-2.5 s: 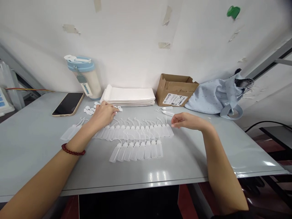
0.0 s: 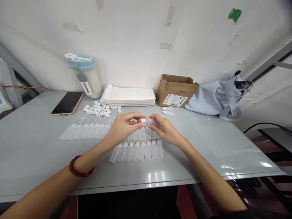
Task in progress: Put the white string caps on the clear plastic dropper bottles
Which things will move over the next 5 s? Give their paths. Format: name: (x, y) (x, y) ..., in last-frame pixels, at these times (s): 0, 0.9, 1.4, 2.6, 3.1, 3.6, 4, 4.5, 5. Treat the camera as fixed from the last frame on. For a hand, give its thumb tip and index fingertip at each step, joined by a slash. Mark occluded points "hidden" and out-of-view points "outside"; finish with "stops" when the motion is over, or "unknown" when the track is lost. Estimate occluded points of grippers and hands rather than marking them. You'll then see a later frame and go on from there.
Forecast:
clear plastic dropper bottle: (152, 123) (149, 123) (150, 127) (150, 129) (151, 133) stops
white string cap: (143, 120) (145, 120) (147, 123) (147, 126) (147, 131) stops
left hand: (147, 124)/(147, 118) (145, 120)/(147, 119) (147, 124)/(147, 119) (149, 127)/(148, 128) (150, 133)/(152, 135) (149, 131)/(152, 132) (150, 131)/(147, 140) (149, 132)/(143, 140) (148, 134)/(145, 139)
right hand: (150, 126)/(148, 121) (149, 122)/(142, 122) (144, 131)/(147, 124) (150, 124)/(149, 126) (150, 125)/(149, 128) (150, 123)/(150, 126) (149, 124)/(150, 127) stops

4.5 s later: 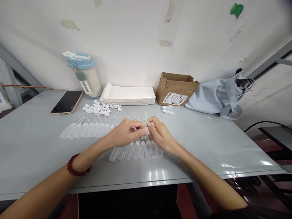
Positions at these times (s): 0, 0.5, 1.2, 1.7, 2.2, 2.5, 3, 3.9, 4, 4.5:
clear plastic dropper bottle: (151, 130) (150, 131) (151, 129) (152, 128) (174, 109) (170, 108) (169, 107) stops
clear plastic dropper bottle: hidden hidden hidden hidden (165, 129) (165, 129) (165, 129) (166, 127) (167, 125) (164, 115)
white string cap: (147, 128) (147, 130) (147, 128) (148, 127) (169, 107) (165, 108) stops
white string cap: hidden hidden hidden hidden hidden hidden hidden (119, 109) (120, 109) (139, 120)
left hand: (148, 130)/(143, 139) (148, 132)/(145, 138) (148, 131)/(143, 139) (145, 126)/(144, 129) (114, 112)/(122, 111) (116, 114)/(123, 114) (117, 112)/(122, 113) (121, 110)/(121, 109) (121, 110)/(121, 108) (141, 121)/(140, 120)
right hand: (147, 123)/(149, 128) (147, 122)/(149, 128) (148, 123)/(148, 129) (150, 120)/(151, 125) (173, 106)/(175, 107) (168, 110)/(171, 108) (172, 109)/(170, 105) (166, 137)/(164, 125) (167, 134)/(165, 122) (163, 123)/(161, 111)

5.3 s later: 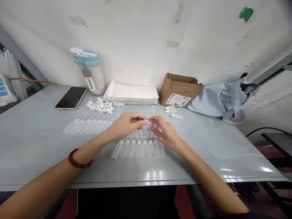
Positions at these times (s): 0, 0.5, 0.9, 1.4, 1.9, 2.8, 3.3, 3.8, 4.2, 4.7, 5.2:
clear plastic dropper bottle: (154, 125) (154, 126) (151, 127) (152, 126) (152, 128) (155, 131) (155, 132) (155, 132) (156, 133) (154, 125) (157, 119)
white string cap: (147, 122) (148, 124) (149, 126) (149, 125) (149, 126) (152, 129) (152, 129) (152, 129) (152, 130) (149, 123) (151, 118)
left hand: (148, 121)/(149, 122) (148, 125)/(149, 126) (148, 126)/(152, 126) (152, 128)/(150, 119) (153, 130)/(152, 130) (153, 130)/(154, 129) (153, 131)/(151, 134) (153, 130)/(150, 137) (151, 131)/(152, 135) (150, 125)/(148, 127) (147, 120)/(148, 121)
right hand: (151, 127)/(149, 121) (150, 130)/(150, 121) (150, 127)/(151, 123) (150, 125)/(151, 124) (150, 126)/(153, 130) (153, 121)/(154, 127) (154, 123)/(156, 129) (154, 124)/(155, 129) (154, 122)/(156, 129) (154, 120)/(154, 123) (160, 116)/(156, 122)

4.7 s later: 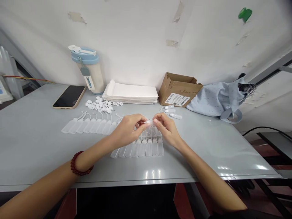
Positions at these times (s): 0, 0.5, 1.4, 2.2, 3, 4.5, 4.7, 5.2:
clear plastic dropper bottle: (153, 124) (157, 119) (174, 110) (174, 112) stops
clear plastic dropper bottle: hidden (163, 130) (163, 130) (163, 130) (168, 121) (157, 131) (157, 131) (157, 128)
white string cap: (148, 122) (151, 117) (167, 110) stops
white string cap: hidden hidden hidden (121, 106) (129, 107) (153, 129) (154, 128) (152, 126)
left hand: (150, 124)/(148, 126) (147, 119)/(147, 120) (110, 103)/(113, 103) (121, 106)/(123, 106) (132, 108)/(130, 106) (155, 130)/(156, 129) (156, 131)/(155, 129) (154, 128)/(153, 128)
right hand: (154, 120)/(153, 122) (159, 115)/(155, 121) (173, 113)/(174, 111) (164, 132)/(161, 122) (170, 129)/(165, 117) (154, 121)/(157, 133) (153, 120)/(157, 132) (153, 118)/(156, 125)

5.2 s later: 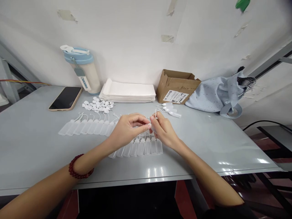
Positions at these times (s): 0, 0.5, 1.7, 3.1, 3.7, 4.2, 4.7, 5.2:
clear plastic dropper bottle: (154, 127) (154, 130) (155, 131) (154, 133) (154, 133) (154, 133) (154, 135) (152, 125)
white string cap: (150, 125) (151, 127) (151, 129) (151, 131) (152, 131) (151, 132) (150, 133) (146, 123)
left hand: (151, 126)/(151, 126) (153, 129)/(153, 127) (153, 132)/(154, 131) (153, 131)/(150, 139) (154, 132)/(150, 139) (152, 134)/(150, 141) (151, 134)/(151, 138) (148, 124)/(148, 127)

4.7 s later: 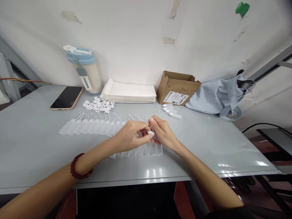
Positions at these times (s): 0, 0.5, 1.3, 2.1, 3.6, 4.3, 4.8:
clear plastic dropper bottle: (154, 135) (153, 126) (152, 122) (172, 108) (170, 109) stops
white string cap: (151, 133) (147, 123) (146, 121) (165, 108) stops
white string cap: hidden hidden hidden hidden (113, 105) (113, 107) (122, 106)
left hand: (151, 135)/(151, 139) (149, 124)/(149, 128) (147, 120)/(147, 124) (107, 106)/(108, 107) (112, 108)/(111, 110) (113, 109)/(112, 110) (123, 108)/(122, 110)
right hand: (150, 118)/(151, 128) (151, 119)/(150, 123) (149, 122)/(147, 122) (174, 105)/(171, 102) (160, 159)/(158, 142) (159, 158)/(159, 142) (167, 154)/(157, 138)

